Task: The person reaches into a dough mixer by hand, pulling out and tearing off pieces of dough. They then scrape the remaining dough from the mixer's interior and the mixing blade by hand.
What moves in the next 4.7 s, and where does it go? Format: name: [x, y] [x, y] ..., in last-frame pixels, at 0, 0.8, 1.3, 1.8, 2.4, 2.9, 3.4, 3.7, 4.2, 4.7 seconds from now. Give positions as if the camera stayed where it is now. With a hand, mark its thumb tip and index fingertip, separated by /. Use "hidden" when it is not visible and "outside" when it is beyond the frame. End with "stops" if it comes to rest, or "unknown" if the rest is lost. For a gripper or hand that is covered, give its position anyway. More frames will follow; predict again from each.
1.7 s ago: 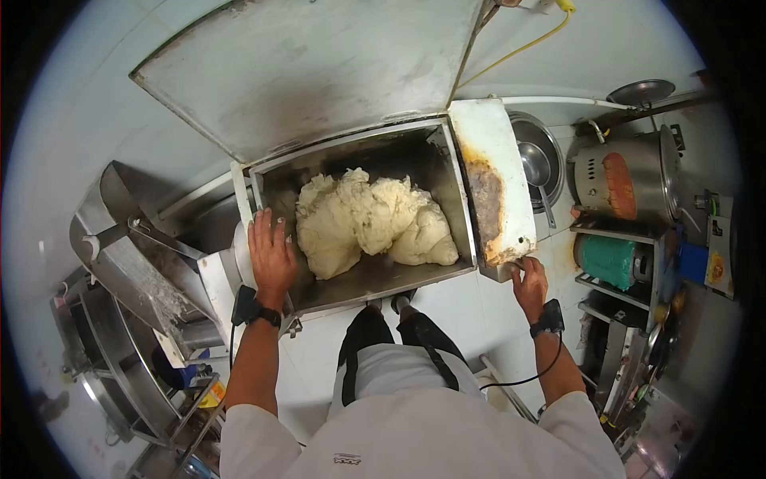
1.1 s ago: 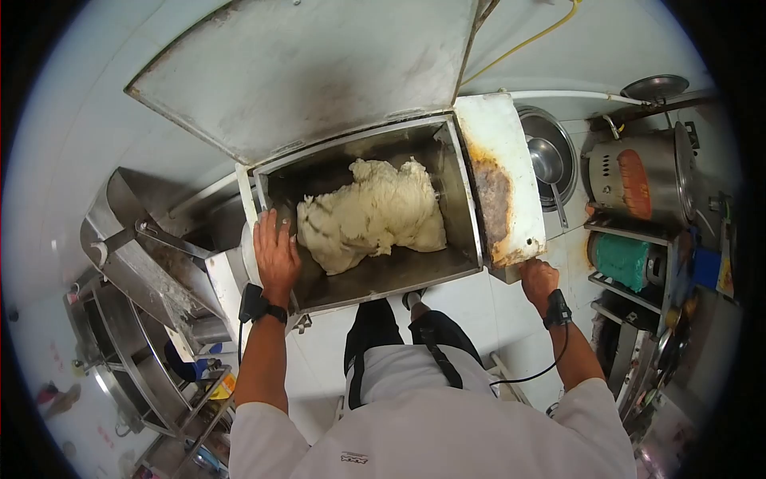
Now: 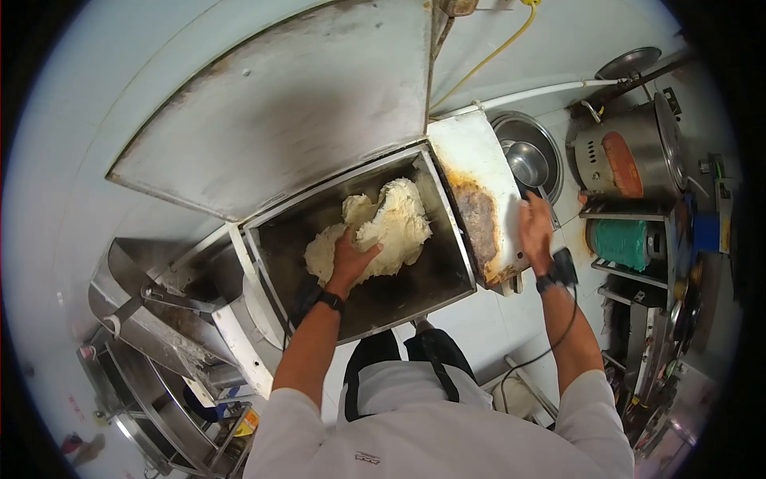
small lump of pale dough: hidden [370, 253] [373, 252] [359, 285] [457, 279] [348, 321] [430, 308] [321, 346] [438, 291] [381, 324]
left hand: [380, 249]/[358, 227] [386, 258]/[369, 254] [387, 256]/[371, 246] [362, 300]/[366, 286] [464, 283]/[462, 276] [347, 334]/[348, 324] [420, 334]/[427, 321] [315, 369]/[321, 359] [442, 317]/[466, 304] [369, 340]/[385, 330]
right hand: [523, 204]/[530, 193] [498, 196]/[517, 194] stops

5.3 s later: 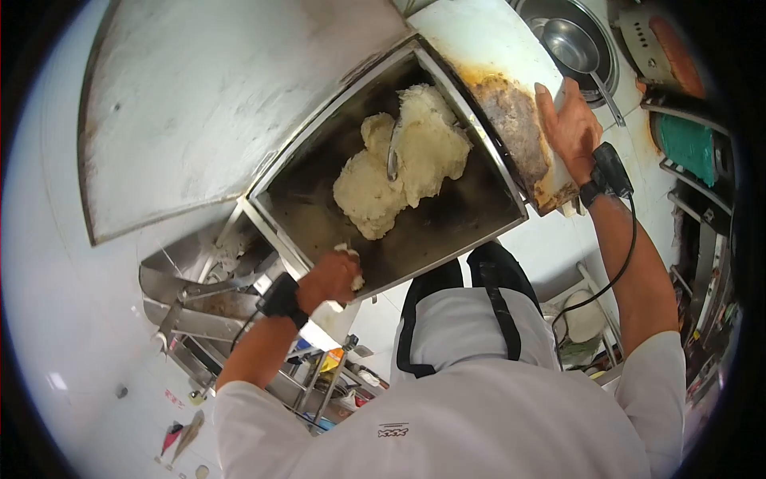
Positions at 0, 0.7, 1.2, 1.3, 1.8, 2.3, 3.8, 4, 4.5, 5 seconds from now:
small lump of pale dough: [351, 266] [367, 262] [394, 249] [416, 235] [388, 252] [474, 198] [489, 206] [489, 204] [493, 186] [501, 203]
left hand: [344, 280]/[356, 273] [369, 256]/[369, 255] [388, 258]/[398, 248] [412, 244]/[423, 235] [384, 255]/[388, 245] [463, 208]/[478, 191] [481, 220]/[495, 193] [486, 210]/[486, 184] [481, 185]/[490, 178] [491, 213]/[506, 201]

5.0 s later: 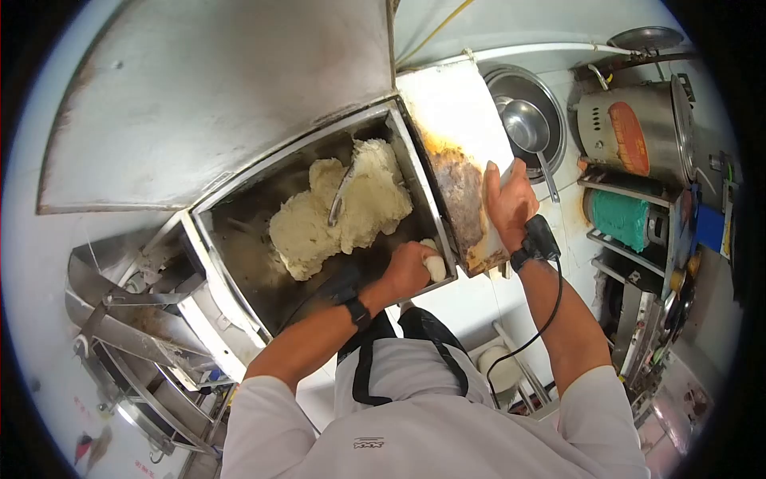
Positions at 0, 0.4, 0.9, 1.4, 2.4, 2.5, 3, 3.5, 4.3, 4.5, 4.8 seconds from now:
small lump of pale dough: [433, 262] [387, 133] [441, 264] [391, 117] [393, 133] [390, 140] [387, 135] [385, 146] [424, 227] [430, 239] [430, 248]
left hand: [423, 270]/[438, 261] [390, 145]/[377, 122] [441, 289]/[448, 268] [397, 123]/[387, 116] [391, 130]/[391, 130] [387, 133]/[386, 133] [388, 134]/[383, 125] [380, 145]/[375, 141] [423, 226]/[419, 225] [428, 239]/[423, 240] [429, 249]/[434, 248]

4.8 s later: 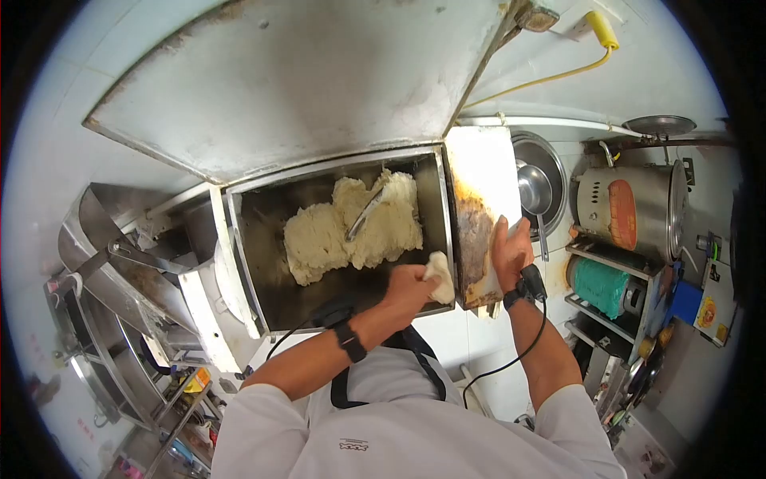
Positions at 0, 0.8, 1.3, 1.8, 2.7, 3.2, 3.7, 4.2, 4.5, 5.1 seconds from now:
small lump of pale dough: [439, 278] [416, 175] [439, 267] [430, 158] [355, 169] [256, 192] [231, 200] [254, 284] [236, 205] [331, 177]
left hand: [439, 278]/[442, 278] [417, 171]/[416, 172] [444, 276]/[434, 274] [434, 153]/[425, 162] [349, 162]/[349, 165] [252, 187]/[249, 192] [237, 207]/[223, 189] [260, 298]/[258, 279] [241, 221]/[238, 200] [346, 191]/[336, 172]

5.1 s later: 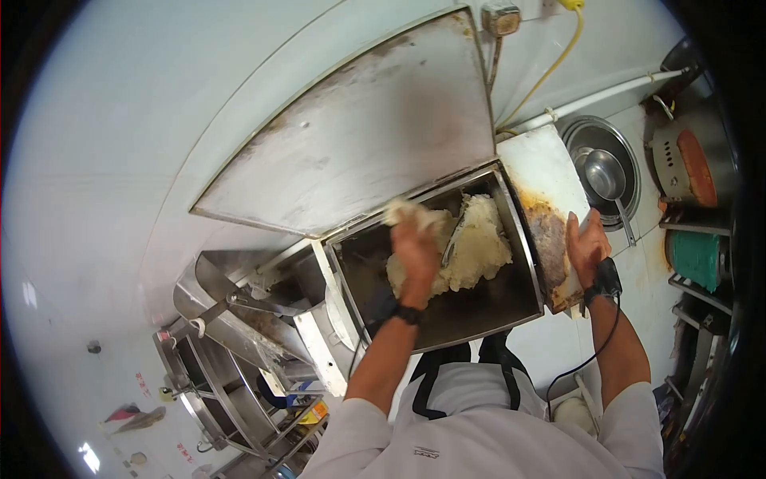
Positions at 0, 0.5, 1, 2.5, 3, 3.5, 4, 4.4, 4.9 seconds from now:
small lump of pale dough: [409, 216] [345, 247] [369, 242] [405, 229] [373, 236] [383, 238] [366, 264] [383, 324] [378, 284]
left hand: [425, 224]/[412, 210] [334, 248]/[339, 241] [377, 238]/[377, 236] [393, 219]/[398, 211] [359, 231]/[362, 222] [379, 230]/[379, 227] [367, 265]/[368, 262] [379, 327]/[382, 325] [376, 295]/[377, 294]

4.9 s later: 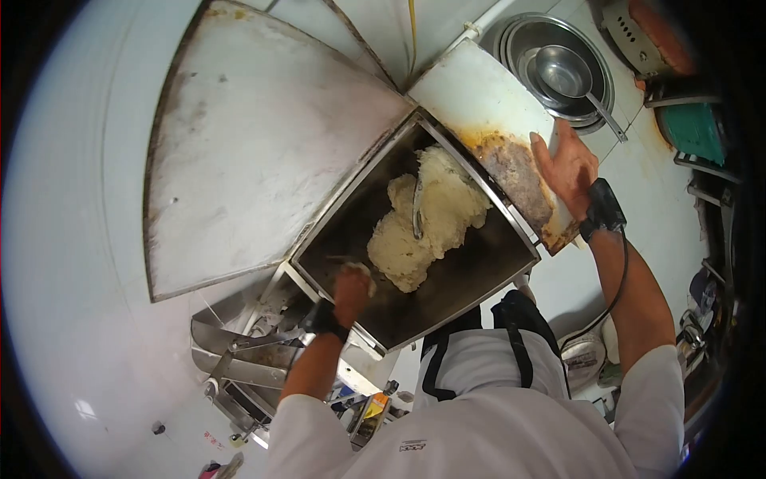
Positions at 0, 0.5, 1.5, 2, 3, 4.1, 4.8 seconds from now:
small lump of pale dough: [363, 277] [325, 254] [345, 226] [395, 176] [389, 177] [330, 244] [331, 241]
left hand: [365, 289]/[366, 287] [323, 249]/[323, 243] [347, 220]/[343, 211] [391, 165]/[391, 157] [386, 176]/[389, 168] [333, 243]/[328, 235] [328, 240]/[326, 234]

